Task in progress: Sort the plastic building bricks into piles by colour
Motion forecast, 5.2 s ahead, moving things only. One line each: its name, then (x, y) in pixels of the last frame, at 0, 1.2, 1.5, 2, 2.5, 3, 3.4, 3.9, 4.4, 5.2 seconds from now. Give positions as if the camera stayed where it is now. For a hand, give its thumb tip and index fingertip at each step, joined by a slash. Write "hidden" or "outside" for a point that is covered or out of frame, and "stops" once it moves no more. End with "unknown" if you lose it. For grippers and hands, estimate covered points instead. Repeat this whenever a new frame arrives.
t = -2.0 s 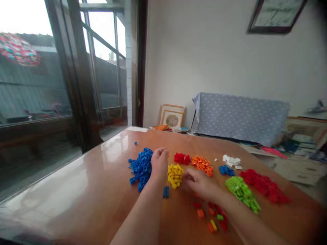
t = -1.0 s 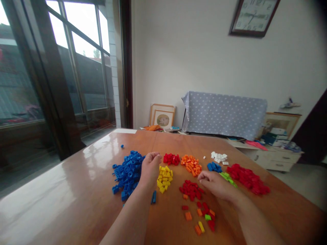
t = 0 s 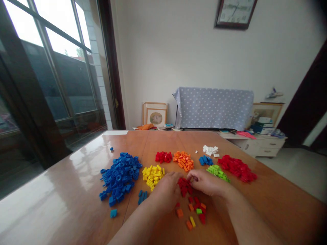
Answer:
small red brick: hidden hidden hidden hidden hidden hidden hidden (183, 177) (182, 177) (177, 169)
left hand: (178, 187)/(187, 183) (177, 183)/(183, 180) (176, 184)/(183, 181) (176, 184)/(182, 180) (176, 185)/(182, 182) (176, 185)/(182, 183) (177, 185)/(183, 183) (182, 175)/(180, 184) (182, 175)/(182, 180) (176, 169)/(176, 174)
right hand: (194, 186)/(189, 185) (198, 187)/(195, 185) (199, 191)/(197, 187) (200, 186)/(199, 187) (197, 188)/(193, 184) (196, 186)/(193, 184) (196, 185)/(193, 183) (187, 180)/(184, 180) (185, 176)/(184, 179) (195, 178)/(195, 180)

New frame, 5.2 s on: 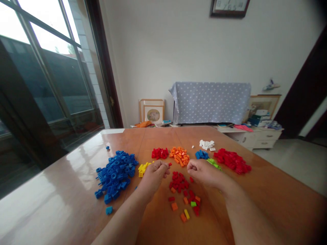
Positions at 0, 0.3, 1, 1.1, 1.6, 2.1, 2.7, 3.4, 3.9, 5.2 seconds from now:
small red brick: (170, 165) (171, 167) (174, 172) (173, 171) (172, 169) (173, 169) (173, 171) (172, 173) (172, 165) (159, 152)
left hand: (169, 164)/(169, 170) (171, 172)/(172, 175) (173, 178)/(174, 176) (173, 178)/(174, 176) (173, 174)/(172, 172) (174, 170)/(171, 171) (173, 168)/(169, 170) (170, 174)/(168, 169) (146, 156)/(144, 154) (133, 154)/(133, 154)
right hand: (189, 172)/(189, 174) (193, 179)/(192, 178) (177, 172)/(174, 173) (177, 173)/(174, 173) (175, 171)/(173, 173) (174, 175)/(172, 171) (175, 175)/(172, 174) (175, 177)/(175, 177) (173, 167)/(173, 168) (159, 152)/(160, 152)

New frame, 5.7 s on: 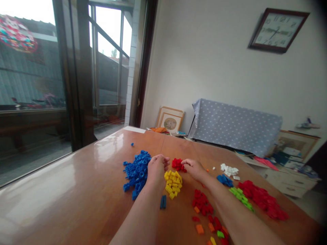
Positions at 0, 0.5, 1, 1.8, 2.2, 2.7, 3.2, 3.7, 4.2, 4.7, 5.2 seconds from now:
long blue brick: (162, 203) (162, 203) (162, 203) (160, 199) (160, 204) (156, 216) stops
long blue brick: (165, 202) (165, 202) (165, 202) (164, 198) (164, 203) (161, 213) (163, 217) stops
left hand: (165, 156)/(164, 157) (165, 156)/(164, 156) (163, 154)/(161, 154) (156, 150)/(154, 150) (157, 151)/(155, 151) stops
right hand: (185, 166)/(181, 166) (181, 175)/(179, 177) (178, 167)/(177, 172) (162, 208)/(162, 199) (162, 211)/(160, 203) (160, 218)/(157, 210) (167, 172)/(167, 170) (164, 175)/(164, 173) (163, 180)/(164, 180) (163, 181)/(163, 178) (166, 177)/(164, 174)

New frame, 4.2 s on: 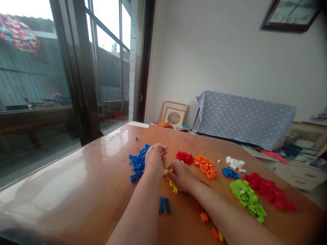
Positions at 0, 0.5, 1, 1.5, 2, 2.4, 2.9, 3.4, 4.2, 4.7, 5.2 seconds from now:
left hand: (162, 145)/(161, 145) (162, 145)/(161, 145) (163, 145)/(161, 145) (170, 146)/(169, 148) (177, 148)/(175, 152) (182, 151)/(179, 157) (184, 152)/(181, 159) (191, 160)/(186, 164) (198, 180)/(202, 179) (200, 193)/(204, 192) (201, 192)/(201, 190)
right hand: (168, 172)/(168, 172) (167, 173)/(167, 170) (170, 169)/(168, 167) (202, 168)/(197, 165) (197, 177)/(191, 167) (195, 179)/(188, 166) (201, 177)/(194, 167) (218, 184)/(217, 185) (222, 192)/(220, 191) (223, 201)/(217, 195) (220, 191)/(218, 188)

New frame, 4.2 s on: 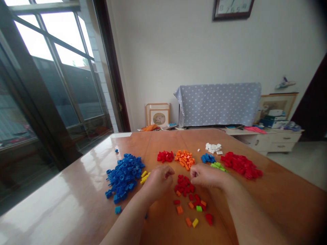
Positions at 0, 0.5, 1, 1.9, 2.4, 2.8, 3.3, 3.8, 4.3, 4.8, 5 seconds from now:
small red brick: hidden hidden (189, 178) (179, 169) (177, 169) (177, 171) (175, 168) (174, 166) (173, 164) (170, 161) hidden
left hand: (169, 178)/(174, 175) (172, 190)/(177, 188) (174, 188)/(175, 186) (180, 176)/(176, 172) (180, 173)/(177, 172) (179, 174)/(178, 174) (173, 170)/(174, 171) (156, 157)/(156, 159) stops
right hand: (196, 182)/(194, 181) (197, 190)/(192, 185) (194, 182)/(192, 179) (179, 165)/(181, 165) (178, 166)/(181, 166) (178, 168)/(181, 169) (177, 168)/(179, 167) (175, 168)/(174, 166) (171, 161)/(172, 160) (172, 163)/(169, 164) (170, 165)/(167, 167)

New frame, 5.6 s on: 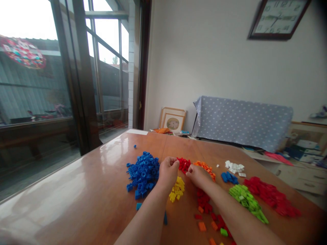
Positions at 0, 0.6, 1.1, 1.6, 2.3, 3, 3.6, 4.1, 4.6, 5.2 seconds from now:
small red brick: hidden hidden (180, 163) (186, 167) (186, 166) hidden hidden hidden hidden hidden
left hand: (179, 162)/(179, 162) (180, 163)/(180, 163) (184, 168)/(181, 164) (176, 160)/(173, 158) (176, 160)/(175, 160) (182, 163)/(181, 163) stops
right hand: (188, 174)/(190, 175) (189, 173)/(186, 174) (182, 165)/(183, 168) (186, 169)/(185, 169) (189, 167)/(188, 168) (205, 188)/(203, 190) (204, 187)/(203, 188) (199, 189)/(200, 189) (197, 185)/(199, 187) (203, 183)/(203, 186)

